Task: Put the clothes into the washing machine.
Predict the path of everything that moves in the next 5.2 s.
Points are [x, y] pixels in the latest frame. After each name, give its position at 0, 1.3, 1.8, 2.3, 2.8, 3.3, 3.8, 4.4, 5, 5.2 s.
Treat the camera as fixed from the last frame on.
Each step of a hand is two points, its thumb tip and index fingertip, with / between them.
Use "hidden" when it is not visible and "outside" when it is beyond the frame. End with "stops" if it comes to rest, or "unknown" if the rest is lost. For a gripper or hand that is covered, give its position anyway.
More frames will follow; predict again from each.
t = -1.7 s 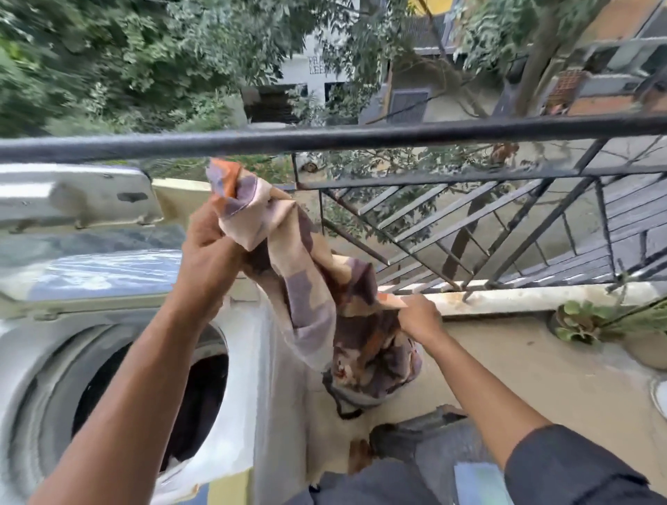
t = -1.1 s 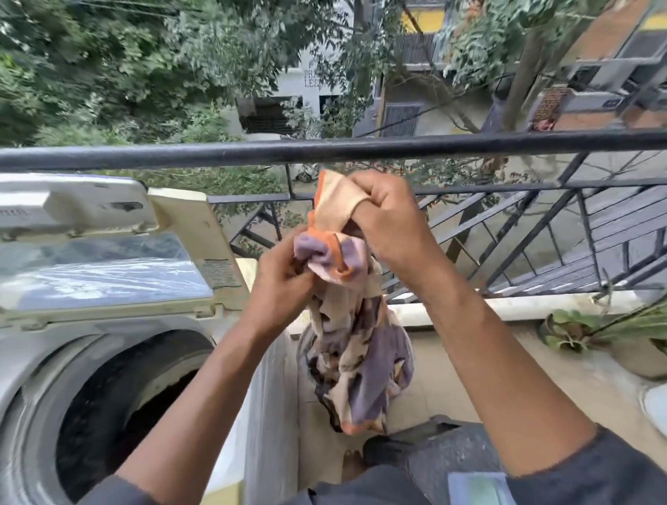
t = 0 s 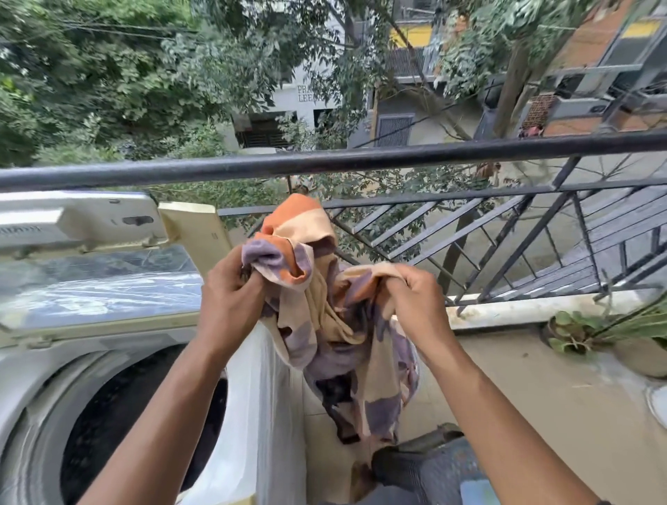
purple, orange and beige patterned sheet: [331, 307] [300, 256] [327, 301] [329, 300] [302, 244] [329, 286] [319, 267] [302, 253] [313, 278] [334, 288]
right hand: [390, 280]/[372, 287] [352, 347]/[352, 351] [397, 223]/[377, 239] [312, 214]/[310, 244] [348, 352]/[372, 300] [407, 261]/[387, 254] [325, 244]/[311, 225] [338, 356]/[384, 304] [397, 265]/[394, 268] [393, 228]/[380, 229]

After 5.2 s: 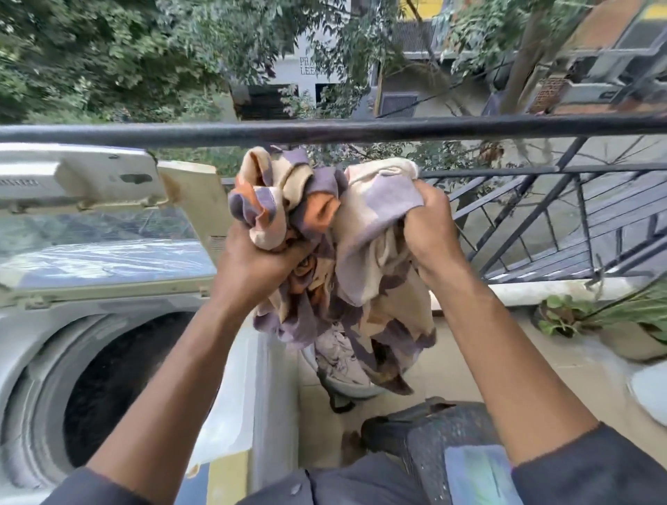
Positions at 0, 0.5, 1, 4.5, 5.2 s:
purple, orange and beige patterned sheet: [333, 255] [340, 262] [330, 225] [142, 370] [172, 405]
left hand: [318, 236]/[288, 215] [329, 227]/[294, 213] [326, 190]/[270, 165] outside/[12, 374] [96, 389]/[109, 384]
right hand: [395, 196]/[382, 198] [346, 220]/[342, 190] [336, 336]/[374, 307] [123, 351]/[127, 323] [150, 386]/[149, 384]

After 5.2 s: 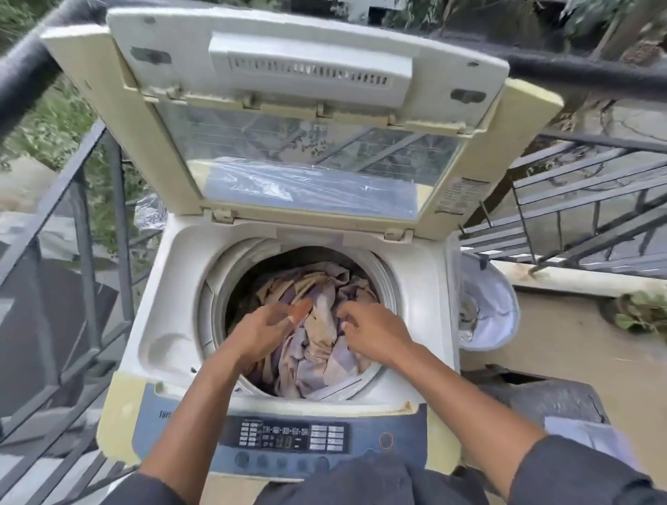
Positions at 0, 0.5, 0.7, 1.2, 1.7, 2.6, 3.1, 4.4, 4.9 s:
purple, orange and beige patterned sheet: [311, 335] [289, 320] stops
plain brown sheet: [468, 312] [468, 312] [468, 312] [468, 312] [439, 299] [440, 300] [438, 302] [567, 275] [630, 242]
left hand: [300, 315]/[297, 311] [437, 302]/[441, 296] [510, 283]/[516, 281] [495, 294]/[491, 296] [441, 309]/[442, 304] [444, 315]/[437, 310] [444, 317]/[442, 312] [545, 245]/[550, 249] outside
right hand: [348, 321]/[340, 318] [477, 310]/[468, 302] [520, 316]/[509, 308] [507, 313]/[495, 308] [447, 301]/[442, 297] [448, 305]/[442, 302] [443, 307]/[439, 303] [632, 241]/[642, 250] [568, 285]/[558, 294]

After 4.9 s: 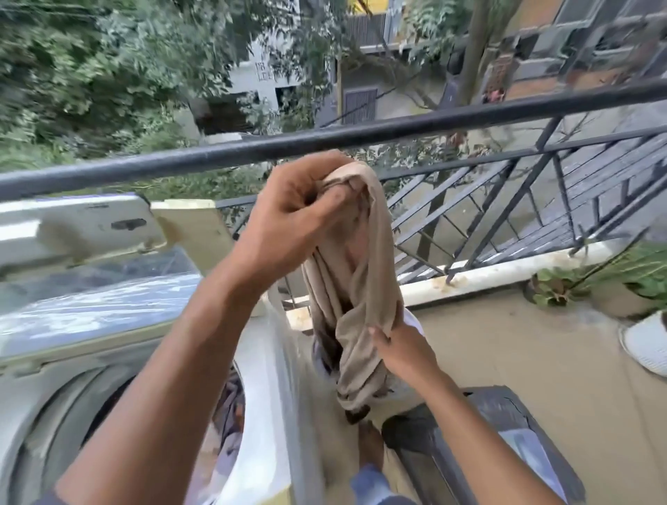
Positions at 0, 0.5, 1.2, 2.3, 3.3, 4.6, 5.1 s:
plain brown sheet: [354, 286] [333, 334] [348, 302] [358, 301] [315, 256] [342, 258] [349, 279]
left hand: [352, 182]/[358, 199] [263, 267]/[275, 300] [328, 248]/[331, 250] [373, 285]/[331, 259] [325, 217]/[305, 185] [325, 209]/[273, 182] [311, 217]/[252, 192]
right hand: [371, 324]/[373, 332] [424, 270]/[398, 268] [369, 359]/[377, 302] [356, 216]/[342, 214] [392, 324]/[391, 319] [353, 321]/[367, 304] [437, 291]/[430, 290]

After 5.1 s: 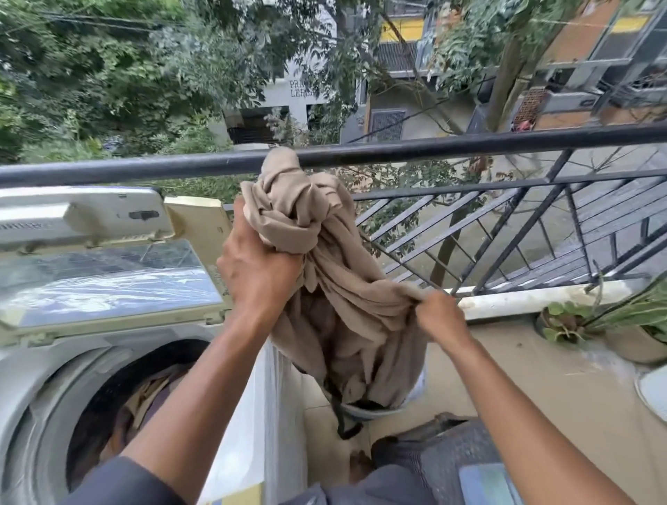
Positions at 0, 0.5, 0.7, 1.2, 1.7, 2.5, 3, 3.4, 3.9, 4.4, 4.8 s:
plain brown sheet: [339, 286] [338, 289] [342, 283] [347, 285] [334, 253] [356, 279] [340, 296] [326, 255] [344, 279] [351, 289] [350, 289]
left hand: [304, 223]/[254, 196] [292, 229]/[238, 202] [293, 235]/[239, 207] [352, 256]/[329, 254] [299, 209]/[272, 192] [349, 260]/[333, 242] [334, 257]/[305, 227] [324, 206]/[273, 179] [320, 226]/[282, 203] [369, 274]/[327, 230] [342, 250]/[317, 204]
right hand: [429, 309]/[423, 307] [437, 298]/[430, 300] [442, 248]/[433, 258] [352, 232]/[340, 235] [344, 343]/[377, 303] [420, 223]/[400, 217] [389, 299]/[378, 253] [349, 368]/[391, 320] [435, 260]/[425, 256] [363, 256]/[336, 237] [411, 294]/[404, 267]

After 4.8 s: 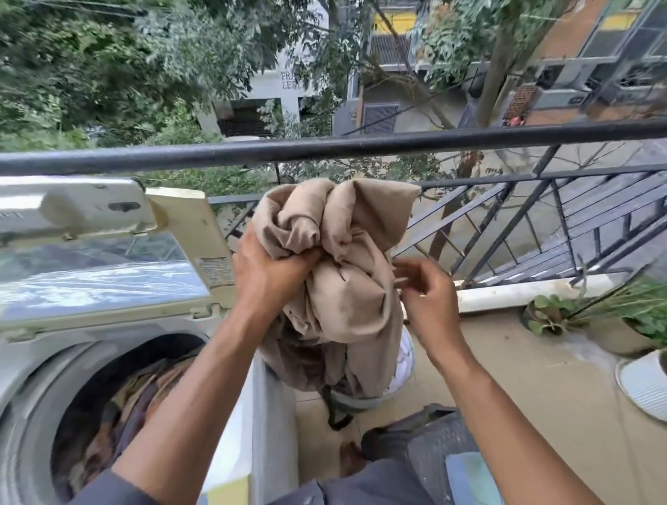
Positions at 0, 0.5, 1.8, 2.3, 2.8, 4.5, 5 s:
plain brown sheet: [336, 281] [327, 252] [349, 278] [333, 233] [332, 244] hidden hidden
left hand: [328, 242]/[303, 196] [303, 205]/[273, 167] [342, 252]/[314, 220] [293, 193]/[278, 166] [293, 216]/[282, 191] unknown
right hand: [398, 287]/[391, 260] [361, 329]/[376, 322] [396, 236]/[357, 255] [401, 351]/[410, 319] [419, 298]/[419, 291] unknown

